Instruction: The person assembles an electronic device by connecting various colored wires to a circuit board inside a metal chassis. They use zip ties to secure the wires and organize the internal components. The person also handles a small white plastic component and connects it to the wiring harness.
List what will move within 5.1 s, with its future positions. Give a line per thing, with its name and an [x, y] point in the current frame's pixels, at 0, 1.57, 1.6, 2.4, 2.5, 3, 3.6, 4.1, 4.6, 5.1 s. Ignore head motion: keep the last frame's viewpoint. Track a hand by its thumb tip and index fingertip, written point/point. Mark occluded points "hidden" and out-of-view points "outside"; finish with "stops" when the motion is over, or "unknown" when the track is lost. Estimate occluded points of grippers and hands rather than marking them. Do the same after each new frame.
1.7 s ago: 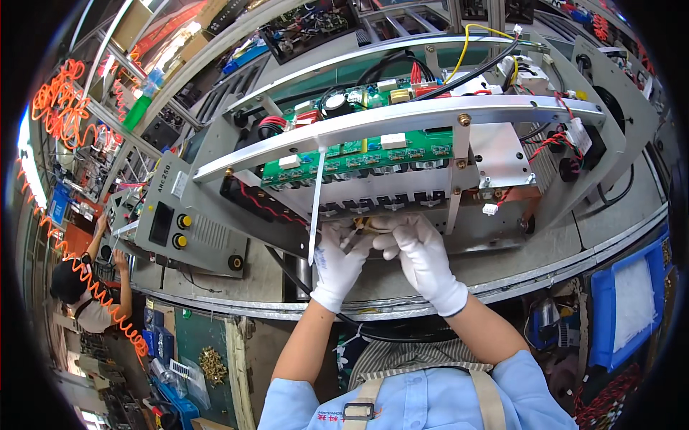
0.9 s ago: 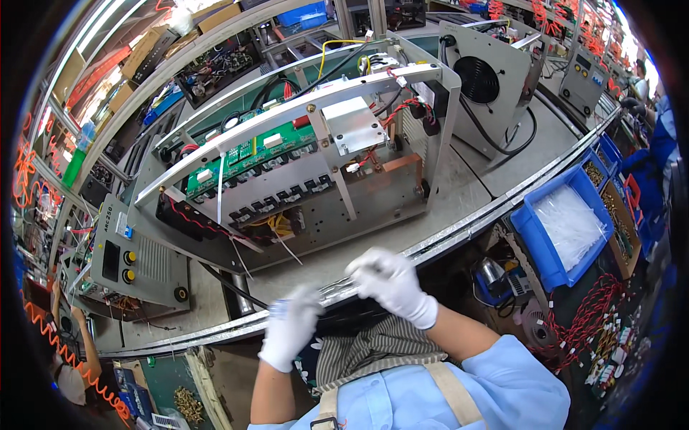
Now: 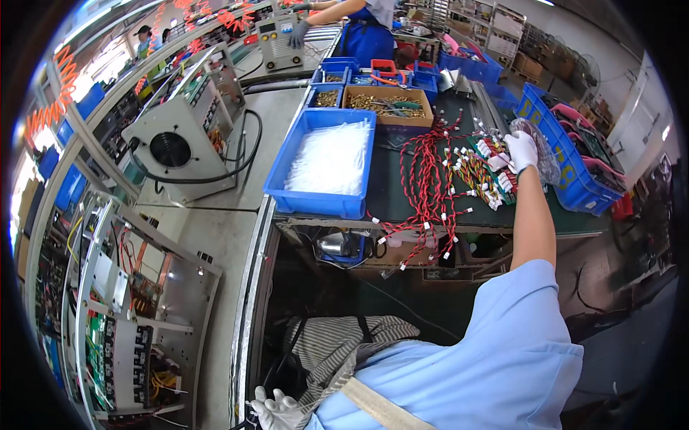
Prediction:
bunch of white zip ties: [254, 412] [277, 391] [280, 390] [300, 369] [298, 368] [277, 386] [274, 384] [237, 378] [222, 391] [204, 355]
small green circuit board: [498, 163] [532, 177] [539, 182] [546, 206] [547, 208] [553, 212] [553, 212] hidden hidden hidden
red and blue twisted wire with white plugs: hidden hidden hidden hidden hidden hidden [498, 136] [234, 285] [221, 368] [185, 328]
left hand: [248, 401]/[256, 387] [263, 374]/[272, 359] [264, 373]/[273, 359] [287, 351]/[295, 339] [286, 354]/[292, 342] [272, 374]/[278, 360] [271, 370]/[279, 357] [236, 368]/[228, 350] [216, 375]/[214, 364] [184, 337]/[193, 318]
right hand: [501, 136]/[506, 136] [535, 190]/[551, 172] [539, 194]/[556, 177] [542, 219]/[559, 206] [543, 218]/[560, 203] [481, 157]/[491, 159] [506, 118]/[502, 119] [245, 301]/[233, 310] [231, 370]/[206, 356] [189, 325]/[178, 322]

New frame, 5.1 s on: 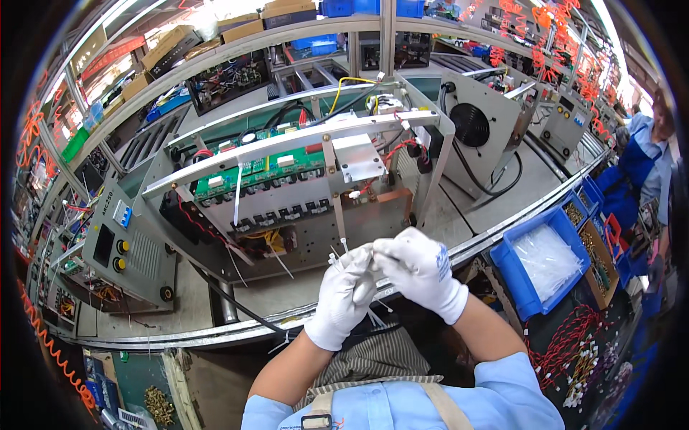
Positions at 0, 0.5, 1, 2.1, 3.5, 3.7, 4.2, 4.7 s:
bunch of white zip ties: [353, 279] [329, 300] [310, 298] [340, 308] hidden hidden hidden hidden
red and blue twisted wire with white plugs: [372, 252] [379, 192] [380, 195] [379, 253] hidden hidden hidden [374, 237]
left hand: [360, 253]/[379, 250] [333, 284]/[351, 281] [310, 277]/[329, 274] [355, 292]/[364, 290] outside outside [212, 407]/[202, 404] [371, 288]/[368, 275]
right hand: [383, 256]/[380, 246] [372, 200]/[380, 197] [373, 199]/[385, 200] [395, 301]/[379, 285] [396, 303]/[384, 297] [393, 307]/[384, 301] [323, 369]/[307, 354] [408, 298]/[406, 291]

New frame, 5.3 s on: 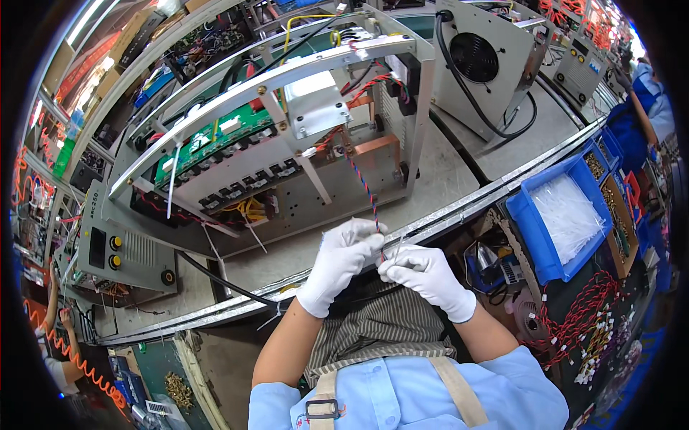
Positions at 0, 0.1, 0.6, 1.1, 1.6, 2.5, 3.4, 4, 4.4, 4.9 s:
red and blue twisted wire with white plugs: [369, 196] [370, 195] [353, 195] [354, 204] stops
left hand: [381, 239]/[384, 233] [376, 234]/[380, 232] [363, 261]/[363, 259] [367, 262]/[362, 259] [367, 260]/[362, 257] [364, 257]/[366, 252] [369, 253]/[365, 239] [371, 256]/[364, 234] [372, 254]/[365, 233] [361, 246]/[357, 230]
right hand: [388, 272]/[381, 270] [382, 278]/[376, 275] [405, 246]/[398, 237] [389, 241]/[388, 228] [387, 240]/[385, 229] [388, 244]/[379, 234] [387, 238]/[382, 228] [386, 242]/[380, 235] [378, 238]/[369, 233] [379, 228]/[368, 223]

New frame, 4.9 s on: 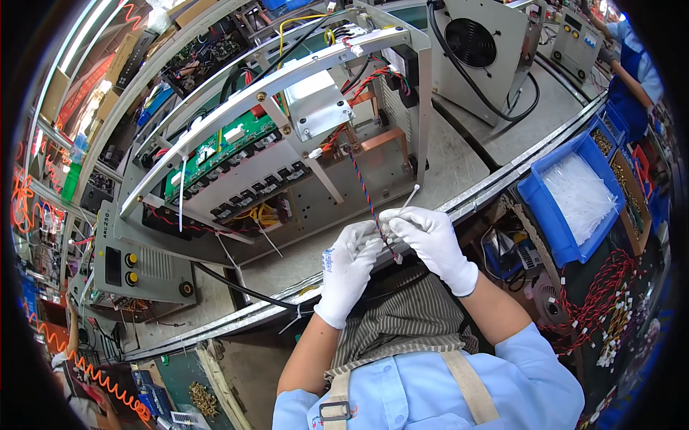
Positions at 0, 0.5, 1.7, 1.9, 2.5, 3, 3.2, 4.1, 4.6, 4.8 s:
single white zip tie: [408, 200] [407, 203] [378, 215] [386, 253] [385, 247] [383, 248] hidden hidden [395, 273] [388, 252]
left hand: [376, 243]/[371, 227] [382, 246]/[372, 229] [385, 257]/[387, 248] [391, 273]/[393, 271] [388, 258]/[386, 264] [384, 258]/[383, 263] [381, 255]/[378, 259] [379, 255]/[375, 244] [380, 258]/[373, 241] [388, 262]/[385, 245]
right hand: [392, 224]/[381, 219] [388, 232]/[379, 225] [380, 227]/[373, 216] [385, 229]/[381, 226] [393, 242]/[390, 231] [389, 244]/[386, 235] [386, 250]/[383, 241] [386, 253]/[383, 242] [398, 226]/[392, 221] [397, 229]/[392, 223]

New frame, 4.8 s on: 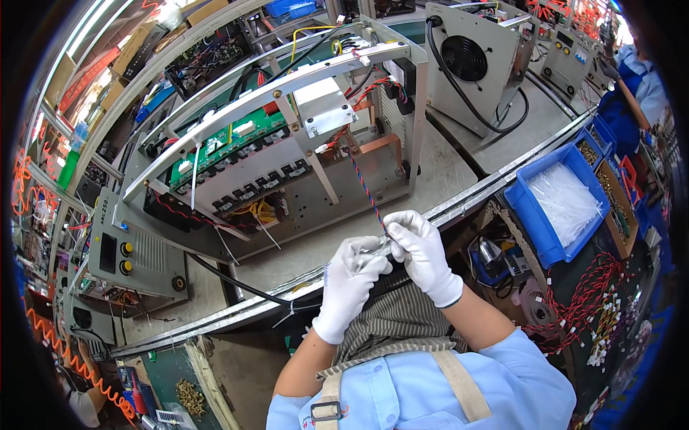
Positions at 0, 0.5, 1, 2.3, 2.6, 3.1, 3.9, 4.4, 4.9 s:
open metal welder chassis: [276, 137] [276, 137] [276, 137] [276, 137] [276, 137] [276, 137] [276, 150] [285, 167] [324, 147]
coiled black power cable: [290, 304] [290, 304] [290, 304] [290, 304] [287, 305] [258, 355] [194, 298] [266, 304] [242, 289]
left hand: [382, 257]/[379, 243] [373, 246]/[377, 255] [372, 245]/[373, 253] [219, 290]/[229, 277] [278, 294]/[284, 305] [218, 340]/[229, 338] [191, 240]/[175, 233] [182, 184]/[181, 182] [205, 140]/[209, 143]
right hand: [391, 227]/[387, 222] [383, 238]/[380, 230] [381, 247]/[377, 237] [419, 239]/[427, 203] [333, 317]/[320, 286] [326, 340]/[309, 302] [390, 90]/[376, 97] [416, 164]/[401, 151] [434, 206]/[437, 179]

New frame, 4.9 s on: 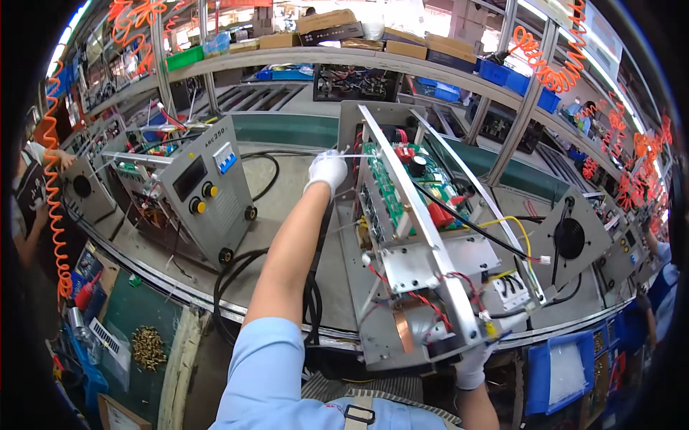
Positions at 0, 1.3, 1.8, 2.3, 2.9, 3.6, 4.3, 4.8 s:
open metal welder chassis: [431, 242] [413, 223] [458, 260] [436, 234] [408, 229] stops
bunch of white zip ties: hidden hidden hidden hidden hidden [275, 309] [337, 359] [355, 297]
coiled black power cable: [264, 296] [279, 282] [279, 282] hidden hidden hidden hidden hidden
bundle of long red wires: hidden hidden hidden [450, 311] [450, 311] [351, 336] [386, 357] [377, 308]
white sleeved cable: hidden hidden hidden [506, 286] [506, 286] [468, 329] [494, 312] [494, 312]
left hand: [336, 158]/[334, 162] [358, 336]/[358, 320] [347, 225]/[352, 219] [359, 297]/[328, 241] [258, 242]/[229, 209] [319, 331]/[318, 326] [396, 397]/[402, 382] [388, 294]/[384, 301]
right hand: [482, 334]/[492, 315] [319, 289]/[317, 283] [570, 199]/[555, 198] [556, 203]/[546, 219] [508, 265]/[514, 256] [465, 334]/[461, 327] [363, 295]/[387, 263] [414, 302]/[407, 292]

